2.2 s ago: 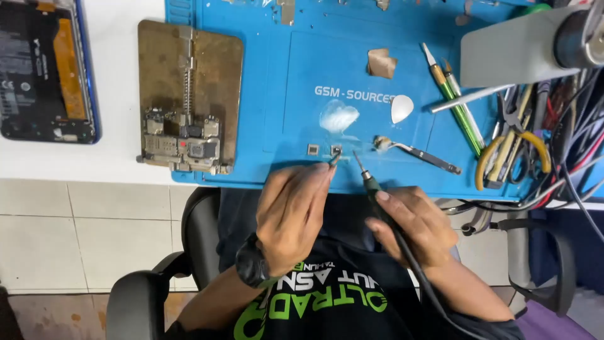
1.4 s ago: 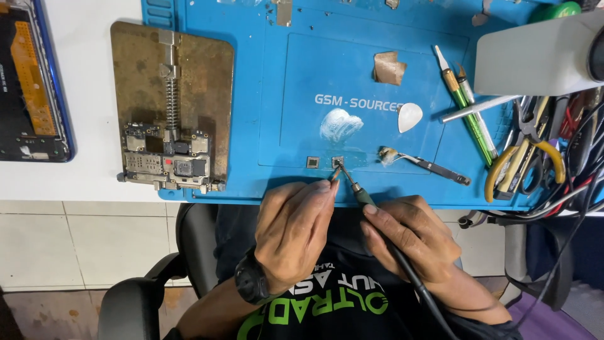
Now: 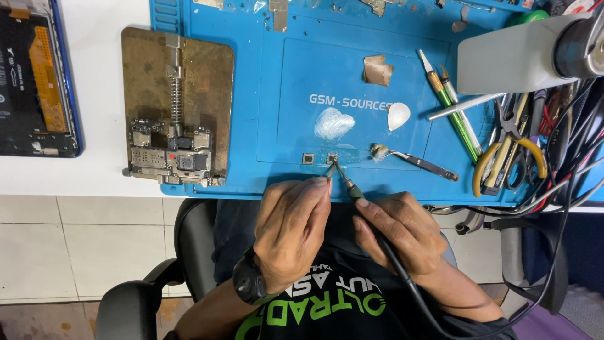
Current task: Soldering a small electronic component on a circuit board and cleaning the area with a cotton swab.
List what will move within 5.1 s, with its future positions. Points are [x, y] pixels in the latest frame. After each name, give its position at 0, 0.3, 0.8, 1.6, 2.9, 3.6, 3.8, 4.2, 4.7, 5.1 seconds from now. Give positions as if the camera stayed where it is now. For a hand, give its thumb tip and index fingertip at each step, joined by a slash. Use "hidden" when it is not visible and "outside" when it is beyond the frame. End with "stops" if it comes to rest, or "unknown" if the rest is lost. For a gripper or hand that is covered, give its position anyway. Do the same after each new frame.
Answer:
left hand: [329, 190]/[322, 185] [329, 193]/[321, 187] [327, 185]/[318, 183] [327, 188]/[319, 184] [329, 188]/[322, 182] [324, 184]/[314, 185] [316, 188]/[307, 189] [330, 187]/[322, 187] [329, 188]/[321, 187] [333, 186]/[325, 187]
right hand: [357, 218]/[362, 205] [357, 219]/[362, 208] [355, 217]/[361, 204] [352, 217]/[358, 204] [353, 215]/[359, 202] [358, 223]/[363, 212] [357, 223]/[360, 213] [366, 223]/[370, 211] [367, 222]/[371, 210] [373, 215]/[377, 204]

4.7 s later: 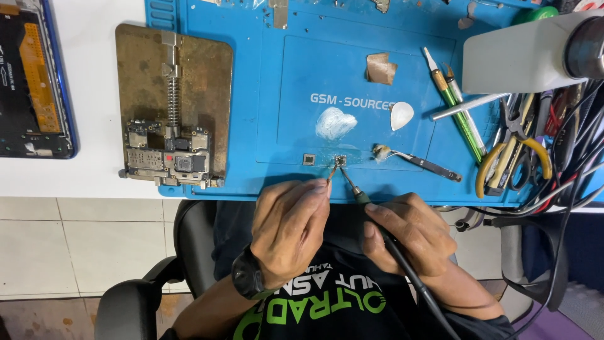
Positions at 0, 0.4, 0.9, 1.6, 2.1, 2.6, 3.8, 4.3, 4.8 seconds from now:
right hand: [369, 223]/[373, 211] [375, 217]/[379, 205] [370, 219]/[375, 204] [362, 217]/[366, 205] [359, 216]/[362, 204] [357, 219]/[362, 206] [360, 214]/[366, 199] [362, 221]/[366, 209] [365, 214]/[371, 202]

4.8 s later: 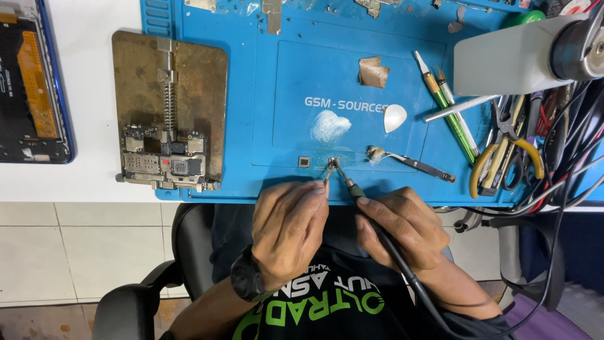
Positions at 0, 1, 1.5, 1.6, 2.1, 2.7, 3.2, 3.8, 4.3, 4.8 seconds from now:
right hand: [360, 216]/[365, 204] [355, 217]/[359, 204] [353, 217]/[356, 205] [354, 219]/[357, 207] [359, 218]/[364, 205] [359, 218]/[362, 203] [366, 227]/[370, 215] [363, 227]/[366, 215] [371, 228]/[374, 214] [366, 218]/[370, 204]

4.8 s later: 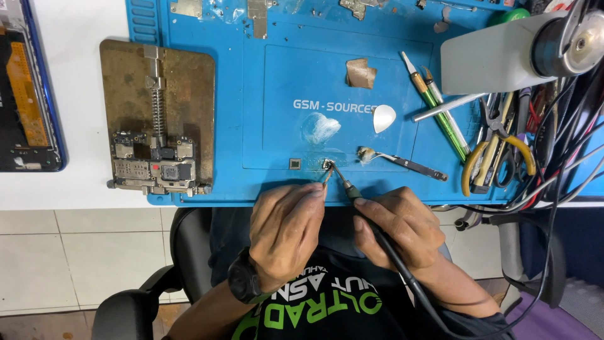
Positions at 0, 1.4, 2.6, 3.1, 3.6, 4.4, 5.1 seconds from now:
thin copper desoldering wick: [327, 177] [329, 176] [328, 178] [325, 181] [321, 182] [316, 179] [316, 177]
left hand: [325, 194]/[320, 193] [328, 195]/[324, 193] [327, 197]/[322, 194] [324, 197]/[317, 199] [320, 200]/[313, 199] [313, 195]/[305, 199] [314, 193]/[309, 200]
right hand: [358, 218]/[362, 204] [370, 219]/[377, 208] [359, 218]/[363, 207] [357, 220]/[361, 208] [353, 220]/[356, 209] [350, 219]/[353, 207] [349, 219]/[352, 206]

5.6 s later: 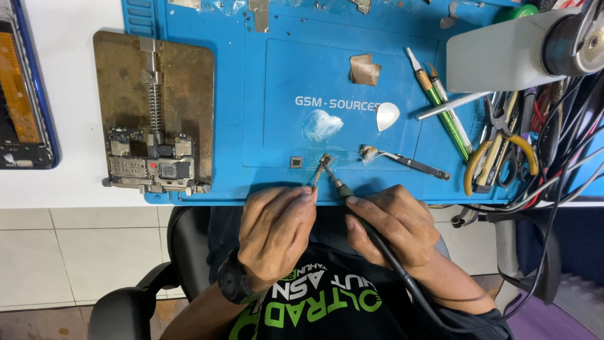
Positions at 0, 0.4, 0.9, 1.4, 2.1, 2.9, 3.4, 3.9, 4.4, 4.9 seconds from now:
green-handled soldering iron: [361, 215] [362, 217] [369, 221] [365, 220] [367, 219] [370, 219] [369, 218] [369, 220] [374, 218] [375, 213]
left hand: [317, 192]/[308, 198] [318, 196]/[311, 200] [320, 201]/[315, 204] [318, 196]/[312, 200] [322, 196]/[315, 201] [324, 197]/[319, 200] [323, 200]/[320, 201] [322, 201]/[318, 202] [326, 193]/[320, 194] [328, 193]/[323, 196]
right hand: [351, 215]/[353, 202] [351, 216]/[354, 204] [362, 225]/[366, 211] [357, 219]/[360, 207] [358, 221]/[362, 207] [362, 222]/[366, 207] [360, 220]/[363, 205] [360, 220]/[362, 207] [367, 219]/[372, 206] [366, 213]/[372, 201]

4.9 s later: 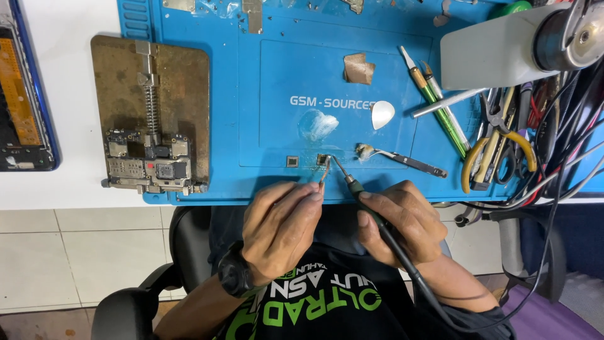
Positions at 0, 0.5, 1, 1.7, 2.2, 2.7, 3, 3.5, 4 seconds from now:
green-handled soldering iron: [371, 212] [367, 212] [364, 211] [363, 220] [365, 212] [361, 211] [359, 212] [356, 212] [354, 214]
thin copper desoldering wick: [325, 174] [323, 173] [321, 174] [320, 184] [320, 174] [317, 175] [314, 176] [311, 175] [310, 178]
left hand: [324, 192]/[319, 195] [322, 190]/[318, 194] [322, 189]/[316, 192] [319, 200]/[313, 204] [320, 189]/[313, 193] [316, 192]/[311, 195] [314, 191]/[309, 195] [311, 190]/[305, 194] [310, 193]/[300, 197]
right hand: [362, 211]/[368, 200] [358, 212]/[362, 199] [355, 211]/[359, 197] [354, 220]/[359, 207] [355, 214]/[361, 199] [352, 213]/[356, 199] [349, 212]/[353, 199] [345, 212]/[349, 199] [343, 215]/[347, 201]

